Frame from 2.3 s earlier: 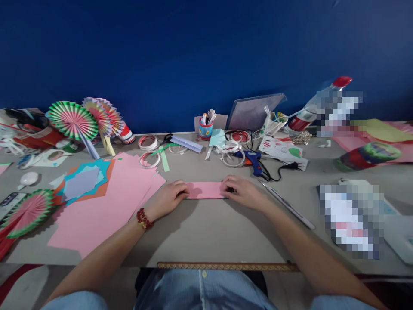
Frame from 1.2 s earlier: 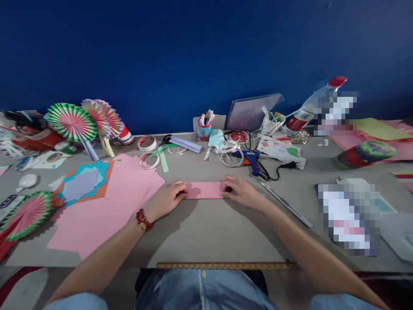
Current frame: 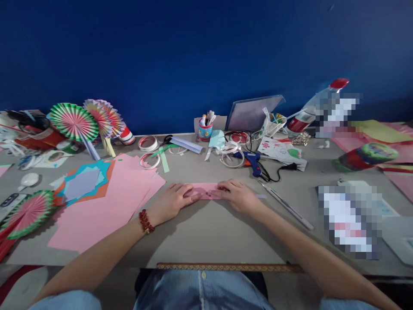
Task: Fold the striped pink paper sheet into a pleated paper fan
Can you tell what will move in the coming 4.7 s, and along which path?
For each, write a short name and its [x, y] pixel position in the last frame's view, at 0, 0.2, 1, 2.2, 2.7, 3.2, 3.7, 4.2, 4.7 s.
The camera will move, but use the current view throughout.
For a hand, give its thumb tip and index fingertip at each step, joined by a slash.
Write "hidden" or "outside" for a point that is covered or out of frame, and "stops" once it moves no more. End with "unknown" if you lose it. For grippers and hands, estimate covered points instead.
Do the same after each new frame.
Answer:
left hand: [187, 199]/[202, 195] [188, 200]/[204, 196] [185, 229]/[194, 197] [195, 195]/[197, 195] [192, 193]/[194, 191] [188, 197]/[190, 198] [188, 195]/[188, 197] stops
right hand: [224, 195]/[212, 194] [224, 199]/[208, 197] [227, 211]/[219, 196] [219, 200]/[212, 190] [219, 196]/[214, 195] [219, 200]/[217, 202] [218, 195]/[217, 197] stops

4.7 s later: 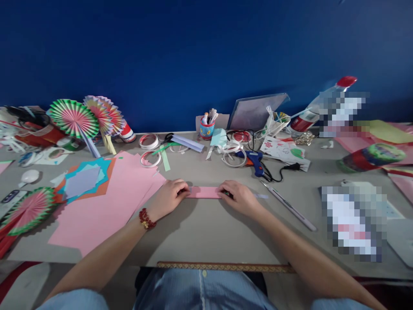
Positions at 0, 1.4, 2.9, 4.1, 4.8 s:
left hand: [190, 191]/[187, 195] [191, 191]/[188, 195] [190, 191]/[188, 195] [187, 211]/[201, 194] [182, 204]/[186, 190]
right hand: [221, 192]/[219, 195] [225, 193]/[221, 194] [224, 193]/[220, 196] [240, 207]/[223, 200] [216, 195]/[215, 198]

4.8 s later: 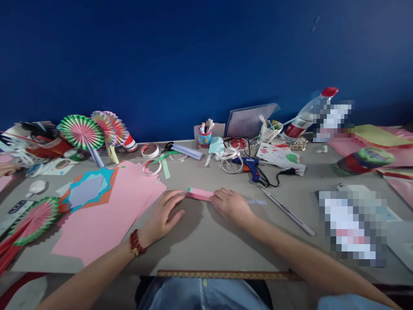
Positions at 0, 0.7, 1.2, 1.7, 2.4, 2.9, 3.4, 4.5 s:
striped pink pleated paper: [203, 195] [205, 200] [205, 201] [206, 202] [207, 203] [208, 203] [202, 202] [202, 205]
left hand: [182, 210]/[186, 196] [198, 205]/[201, 203] [196, 205]/[201, 198] [191, 203]/[203, 198] [201, 204]/[208, 201] [203, 206]/[211, 204] [190, 202]/[195, 204] [183, 210]/[187, 210]
right hand: [215, 202]/[214, 204] [215, 200]/[209, 192] [214, 202]/[212, 202] [215, 203]/[213, 203] [214, 203]/[211, 204] [213, 205]/[212, 210] [213, 203]/[209, 204] [220, 208]/[220, 211]

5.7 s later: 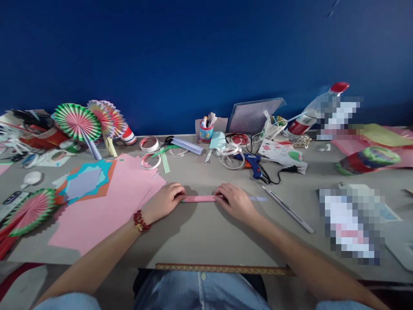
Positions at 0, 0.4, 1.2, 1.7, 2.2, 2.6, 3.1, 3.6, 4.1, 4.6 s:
left hand: [185, 194]/[184, 199] [185, 194]/[185, 198] [185, 195]/[184, 198] [186, 195]/[185, 198] [186, 195]/[185, 198] [186, 195]/[185, 198] [186, 195]/[185, 198] [186, 196]/[185, 199] [184, 198]/[194, 195] [183, 202]/[202, 202]
right hand: [217, 196]/[216, 198] [216, 196]/[216, 198] [220, 195]/[217, 198] [219, 198]/[217, 200] [218, 198]/[220, 202] [218, 199]/[220, 203] [218, 199]/[219, 203] [218, 199]/[218, 202] [223, 201]/[212, 199] [224, 206]/[212, 204]

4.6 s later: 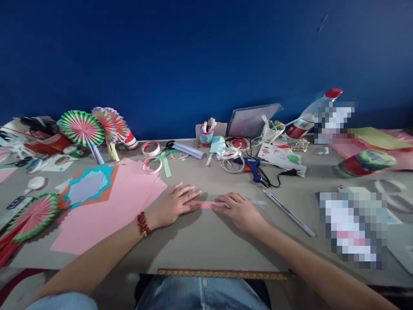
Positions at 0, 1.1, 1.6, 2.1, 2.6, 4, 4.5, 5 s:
striped pink pleated paper: [205, 205] [201, 200] [205, 186] [214, 186] [200, 198] [198, 195] [198, 208] [198, 212]
left hand: [184, 206]/[203, 206] [179, 212]/[189, 209] [204, 204]/[204, 204] [217, 205]/[217, 204] [197, 201]/[195, 193] [178, 194]/[180, 192] [182, 210]/[189, 204] [178, 216]/[182, 219]
right hand: [226, 210]/[213, 207] [221, 208]/[216, 206] [209, 211]/[201, 204] [220, 198]/[217, 198] [216, 205]/[209, 205] [217, 199]/[217, 201] [215, 206]/[214, 210] [221, 214]/[215, 215]

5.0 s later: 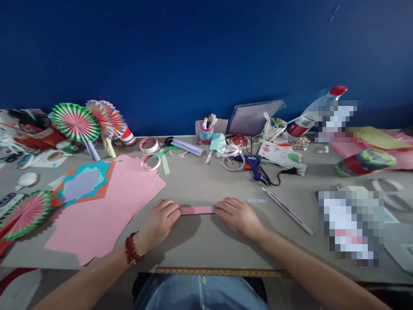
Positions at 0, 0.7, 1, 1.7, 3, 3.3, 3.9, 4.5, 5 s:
left hand: [177, 214]/[181, 217] [176, 214]/[178, 216] [176, 211]/[177, 214] [174, 209]/[174, 212] [173, 207]/[172, 211] [173, 207]/[171, 211] [172, 208]/[171, 212] [172, 208]/[171, 211] [172, 207]/[171, 209]
right hand: [220, 212]/[214, 214] [217, 211]/[214, 214] [215, 210]/[214, 214] [215, 207]/[216, 211] [215, 208]/[217, 210] [215, 207]/[217, 210] [214, 207]/[218, 207] [219, 209]/[204, 210] [218, 214]/[204, 212]

